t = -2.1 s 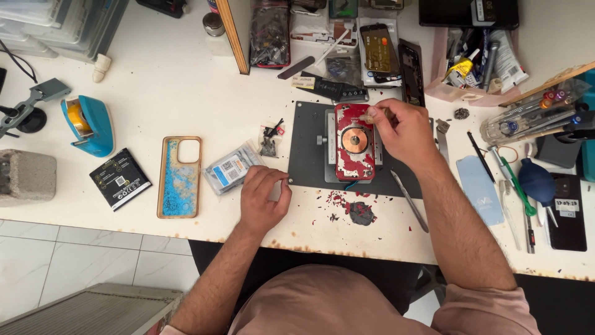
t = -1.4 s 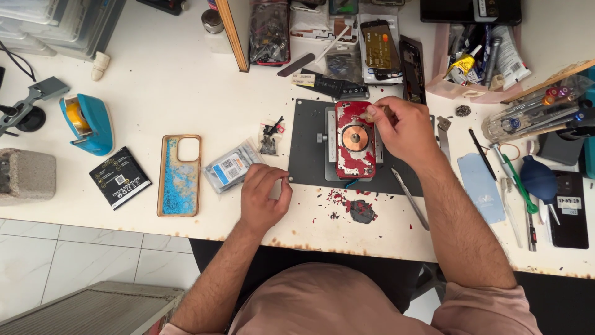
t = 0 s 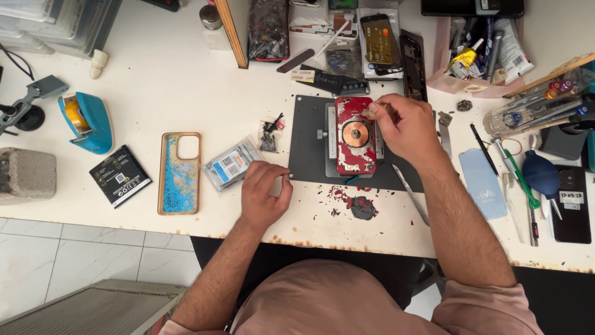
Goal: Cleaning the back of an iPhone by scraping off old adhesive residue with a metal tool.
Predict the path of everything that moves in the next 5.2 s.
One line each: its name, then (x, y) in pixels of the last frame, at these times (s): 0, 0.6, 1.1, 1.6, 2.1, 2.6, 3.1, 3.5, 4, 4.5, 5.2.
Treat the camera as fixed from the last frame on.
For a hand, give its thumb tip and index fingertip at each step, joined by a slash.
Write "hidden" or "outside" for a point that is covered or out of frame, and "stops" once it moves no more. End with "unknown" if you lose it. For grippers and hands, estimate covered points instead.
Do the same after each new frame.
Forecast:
metal scalpel: (411, 195) (411, 195) (411, 195) (411, 195) (410, 194) (405, 137) (381, 133) (377, 134) stops
small amber dropper bottle: (377, 111) (398, 111) (471, 138) stops
left hand: (284, 174)/(290, 172) (285, 173)/(290, 171) (301, 164)/(301, 155) (325, 129)/(312, 119) (328, 135)/(330, 131) (338, 142)/(328, 118) stops
right hand: (373, 104)/(376, 107) (398, 113)/(406, 104) (461, 144)/(478, 132) (426, 197)/(431, 190) (414, 209)/(415, 201) (409, 146)/(405, 136) (380, 134)/(374, 123) (381, 135)/(372, 128) (382, 135)/(370, 127) (379, 137)/(367, 128) (384, 134)/(371, 127)

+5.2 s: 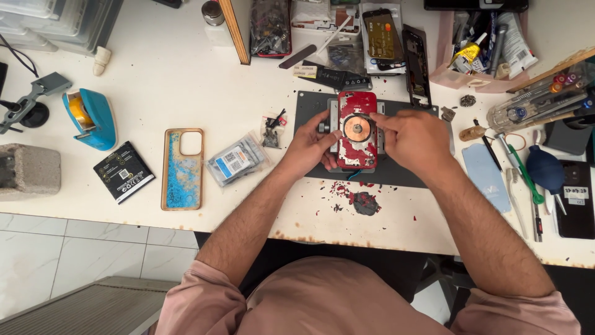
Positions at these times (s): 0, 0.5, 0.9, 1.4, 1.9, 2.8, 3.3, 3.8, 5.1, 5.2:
metal scalpel: (377, 125) (376, 125) (376, 123) (379, 122) (376, 125) (376, 125) (375, 124) (377, 123) (394, 121) (399, 125)
right hand: (386, 126)/(373, 120) (385, 126)/(372, 119) (381, 129)/(373, 120) (388, 125)/(374, 116) (386, 132)/(370, 120) (380, 128)/(373, 119) (383, 128)/(371, 119) (381, 125)/(372, 116) (390, 134)/(387, 129) (386, 138)/(388, 131)

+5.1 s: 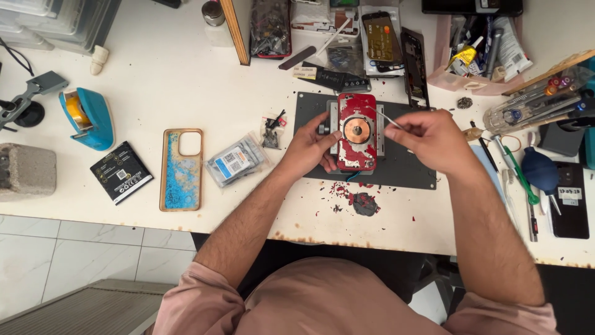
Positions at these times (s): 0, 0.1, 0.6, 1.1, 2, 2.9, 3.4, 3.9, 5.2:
metal scalpel: (394, 123) (399, 127) (449, 144) (430, 132) (401, 123) (387, 137) (386, 133) stops
left hand: (339, 133)/(331, 115) (340, 134)/(331, 116) (329, 119)/(310, 105) (389, 147)/(387, 152) (325, 120)/(316, 107) (340, 133)/(328, 117) (339, 134)/(331, 112) (338, 134)/(332, 114) (337, 127)/(333, 119)
right hand: (390, 136)/(387, 130) (386, 139)/(389, 133) (492, 157)/(440, 193) (420, 151)/(415, 173) (404, 134)/(403, 116) (389, 138)/(383, 127) (393, 137)/(383, 128) (391, 149)/(376, 129) (389, 138)/(382, 128)

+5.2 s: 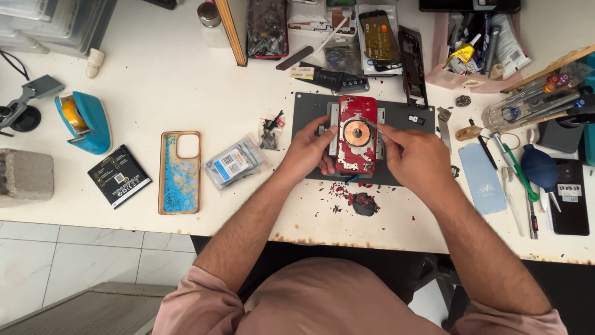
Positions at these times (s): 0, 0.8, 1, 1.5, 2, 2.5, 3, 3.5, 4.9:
metal scalpel: (381, 132) (384, 133) (390, 139) (358, 162) (316, 122) (315, 125) stops
small amber dropper bottle: hidden hidden hidden hidden (472, 130) (422, 115) (395, 115) (387, 110) (388, 109)
left hand: (334, 127)/(331, 119) (334, 131)/(327, 120) (324, 124)/(314, 126) (360, 157)/(368, 166) (312, 134)/(317, 140) stops
right hand: (388, 137)/(380, 127) (388, 136)/(381, 126) (394, 149)/(389, 136) (376, 172)/(390, 152) (457, 131)/(480, 123) (414, 124)/(420, 105) (399, 111)/(394, 106) (385, 102)/(382, 103) (387, 101)/(383, 102)

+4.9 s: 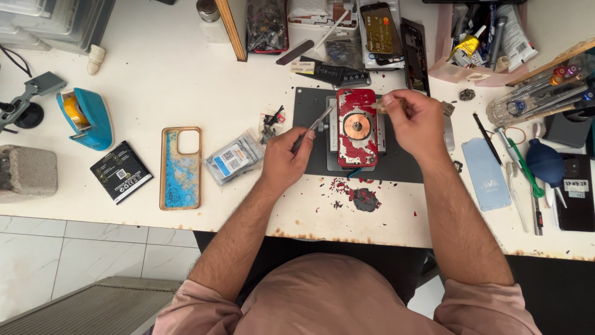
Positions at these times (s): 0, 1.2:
small amber dropper bottle: (389, 104) (474, 124)
right hand: (388, 96)/(383, 97) (467, 127)/(480, 121)

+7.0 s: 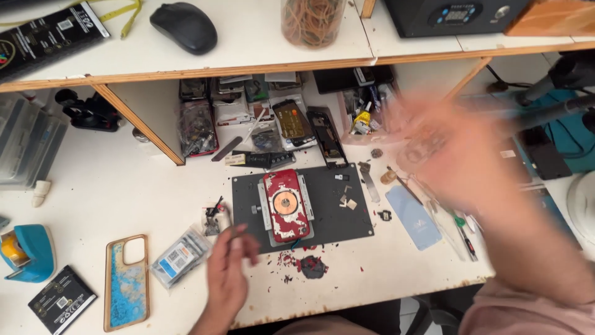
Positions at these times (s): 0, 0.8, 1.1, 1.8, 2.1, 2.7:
metal scalpel: hidden (337, 187) (332, 201) (308, 203) (313, 199) (307, 193)
left hand: (240, 246)/(249, 231) (242, 210)/(239, 207) (256, 211)/(260, 210) (267, 206)/(274, 202) (271, 208)/(272, 200) (272, 206)/(272, 200)
right hand: (403, 132)/(402, 133) (345, 204)/(337, 204) (341, 211)/(336, 200) (314, 206)/(308, 197) (318, 204)/(311, 193) (315, 200)/(310, 191)

